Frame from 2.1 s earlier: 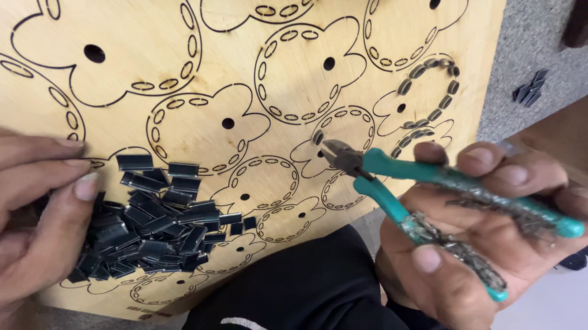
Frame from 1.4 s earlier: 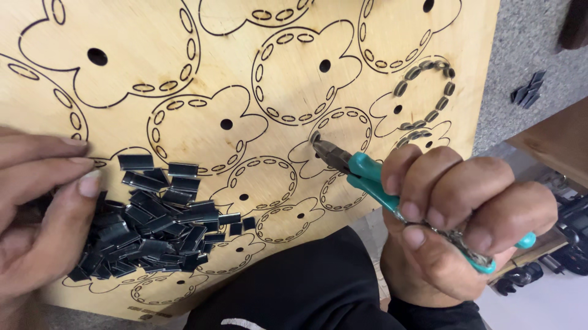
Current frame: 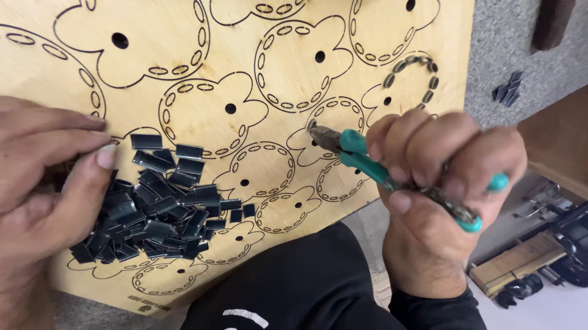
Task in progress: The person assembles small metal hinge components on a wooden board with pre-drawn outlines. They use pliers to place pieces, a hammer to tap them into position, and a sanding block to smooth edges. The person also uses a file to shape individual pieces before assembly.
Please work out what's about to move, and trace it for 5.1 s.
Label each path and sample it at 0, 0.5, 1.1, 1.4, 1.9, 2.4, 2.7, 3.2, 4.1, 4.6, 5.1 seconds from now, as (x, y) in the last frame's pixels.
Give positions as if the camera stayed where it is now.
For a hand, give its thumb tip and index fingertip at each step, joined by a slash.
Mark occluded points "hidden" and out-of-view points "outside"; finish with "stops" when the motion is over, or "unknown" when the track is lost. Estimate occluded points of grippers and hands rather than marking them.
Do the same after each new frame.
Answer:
teal-handled pliers: (381, 165) (464, 161) (393, 169) (390, 167) (387, 164) (390, 156) (389, 154) (432, 152) (472, 163) (544, 16) (521, 78)
left hand: (108, 156)/(96, 145) (106, 155)/(98, 148) (102, 156)/(95, 143) (102, 155)/(92, 142) (103, 156)/(91, 141) (105, 155)/(94, 143) (107, 156)/(97, 142) (109, 153)/(100, 139) (87, 147)/(76, 138) (125, 175)/(106, 158) (299, 249)/(292, 249)
right hand: (404, 196)/(468, 181) (490, 185)/(543, 166) (404, 210)/(474, 174) (399, 205)/(484, 169) (424, 184)/(477, 172) (426, 170)/(469, 147) (440, 169)/(477, 156) (466, 181)/(530, 86) (496, 178)/(534, 183) (520, 55)/(567, 45) (529, 155)/(549, 146)

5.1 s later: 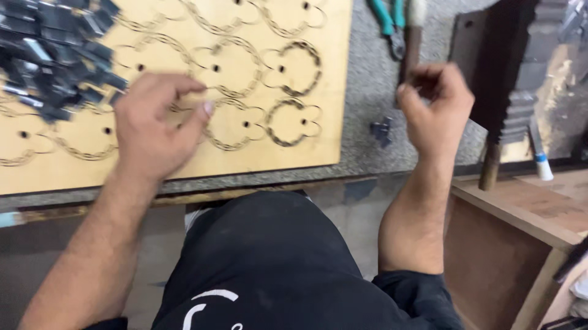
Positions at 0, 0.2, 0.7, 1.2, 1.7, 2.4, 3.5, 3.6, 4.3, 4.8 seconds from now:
flat file with white and blue handle: hidden hidden (546, 127) (546, 127) (546, 127) (546, 127) (496, 152) (496, 153) (494, 158) (496, 163)
small blue steel piece: hidden hidden hidden (414, 134) (487, 177) (463, 193) (490, 150) (491, 152) (488, 154) (484, 150)
left hand: (203, 102)/(195, 91) (258, 151)/(255, 141) (315, 176)/(314, 167) (360, 186)/(360, 175) (488, 184)/(481, 175) (466, 191)/(461, 189) (489, 150)/(487, 153) (491, 150)/(489, 153) (487, 151)/(489, 156) (483, 147)/(484, 152)
right hand: (409, 87)/(418, 74) (401, 132)/(408, 120) (384, 141)/(397, 130) (417, 135)/(423, 127) (490, 182)/(501, 168) (499, 152)/(516, 140) (502, 196)/(513, 183) (505, 198)/(516, 179) (508, 206)/(514, 192) (513, 206)/(518, 192)

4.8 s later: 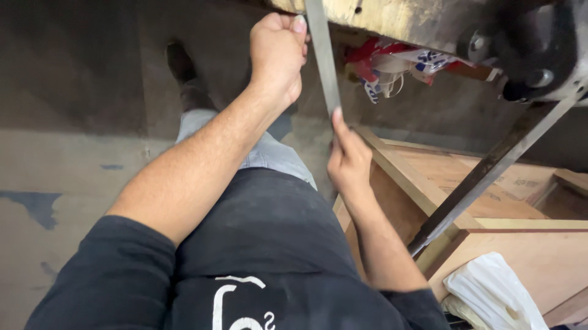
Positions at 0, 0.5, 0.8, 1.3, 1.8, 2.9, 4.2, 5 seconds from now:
flat file with white and blue handle: (323, 55) (319, 51) (320, 16) (323, 8) (371, 19) (364, 30) (327, 48) (319, 58)
small blue steel piece: (304, 23) (301, 22) (304, 21) (307, 18) (323, 77) (315, 72) (306, 19) (300, 19)
left hand: (301, 18)/(304, 28) (302, 16)/(302, 27) (300, 17)/(301, 28) (302, 14)/(304, 26) (320, 70)/(321, 70) (313, 72)/(313, 70) (301, 14)/(304, 23) (297, 17)/(299, 23)
right hand: (338, 130)/(334, 99) (338, 127)/(334, 97) (330, 81)/(332, 50) (331, 64)/(338, 28) (334, 86)/(379, 33) (322, 89)/(374, 41) (331, 111)/(335, 82) (333, 129)/(331, 101)

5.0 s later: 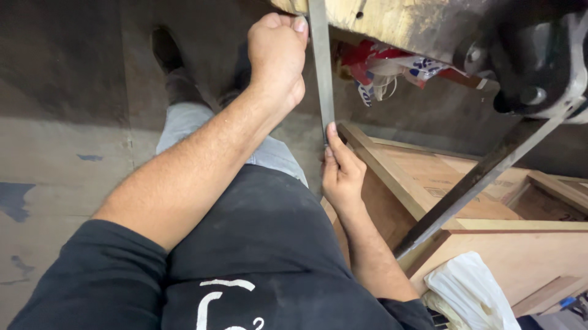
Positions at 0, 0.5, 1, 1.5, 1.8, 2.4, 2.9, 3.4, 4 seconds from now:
flat file with white and blue handle: (322, 64) (321, 62) (325, 61) (324, 57) (332, 19) (340, 33) (337, 36) (334, 42) (378, 19)
small blue steel piece: (306, 22) hidden hidden hidden (315, 16) (314, 23) (316, 33) (317, 29) (324, 32)
left hand: (302, 19)/(304, 26) (300, 14)/(303, 22) (304, 14)/(304, 22) (308, 13)/(307, 22) (309, 13)/(307, 23) (312, 15)/(310, 24) (314, 23)/(311, 31) (314, 21)/(312, 31) (320, 32)/(318, 40)
right hand: (332, 138)/(333, 110) (336, 139)/(336, 112) (341, 142)/(339, 114) (337, 134)/(337, 106) (337, 97)/(340, 66) (338, 109)/(342, 80) (340, 113)/(342, 83) (341, 130)/(342, 102) (364, 106)/(373, 73)

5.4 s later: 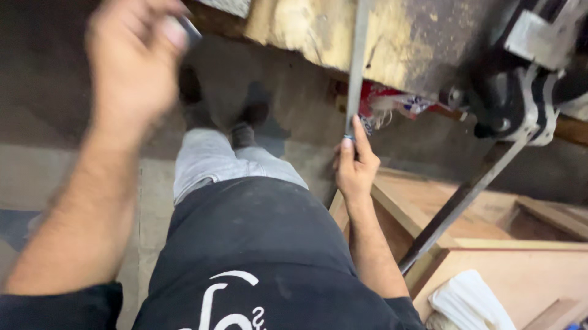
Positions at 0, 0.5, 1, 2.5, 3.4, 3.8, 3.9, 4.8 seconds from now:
flat file with white and blue handle: (356, 69) (341, 71) (332, 77) (318, 57) (356, 50) (357, 52) (354, 52) (322, 82)
small blue steel piece: (189, 29) (317, 62) (313, 55) (307, 61) (322, 101) (319, 89) (315, 86) (306, 51)
left hand: (210, 42)/(212, 35) (316, 59)/(317, 65) (310, 51)/(310, 59) (305, 52)/(309, 59) (320, 90)/(321, 77) (315, 91)/(314, 89) (313, 83)/(311, 82) (302, 47)/(306, 54)
right hand: (345, 141)/(356, 118) (336, 128)/(347, 102) (335, 138)/(338, 113) (327, 115)/(326, 90) (325, 107)/(360, 65) (319, 100)/(362, 63) (314, 101)/(359, 67) (330, 144)/(330, 122)

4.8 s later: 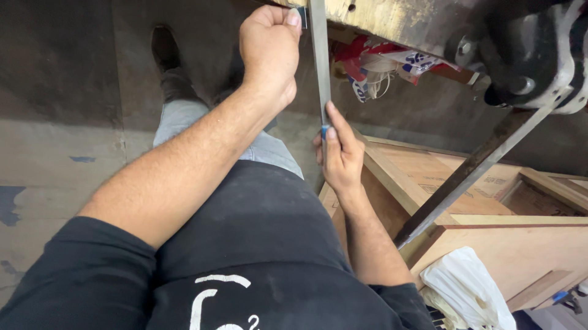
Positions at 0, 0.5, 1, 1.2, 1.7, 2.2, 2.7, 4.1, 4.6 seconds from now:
flat file with white and blue handle: (321, 57) (317, 38) (312, 22) (317, 64) (319, 64) (324, 67) (323, 51) (424, 15) (424, 15)
small blue steel piece: (301, 17) (299, 25) (298, 27) (298, 24) (300, 32) (304, 36) (298, 32) outside outside
left hand: (296, 12)/(301, 21) (295, 18)/(299, 26) (298, 21)/(299, 29) (299, 19)/(301, 30) (302, 26)/(303, 37) (304, 30)/(304, 41) (299, 23)/(299, 35) outside outside
right hand: (328, 131)/(329, 105) (327, 104)/(327, 77) (327, 100)/(327, 73) (334, 137)/(333, 111) (333, 143)/(332, 117) (337, 151)/(337, 126) (331, 138)/(332, 109) (270, 81)/(278, 42) (188, 112)/(198, 92)

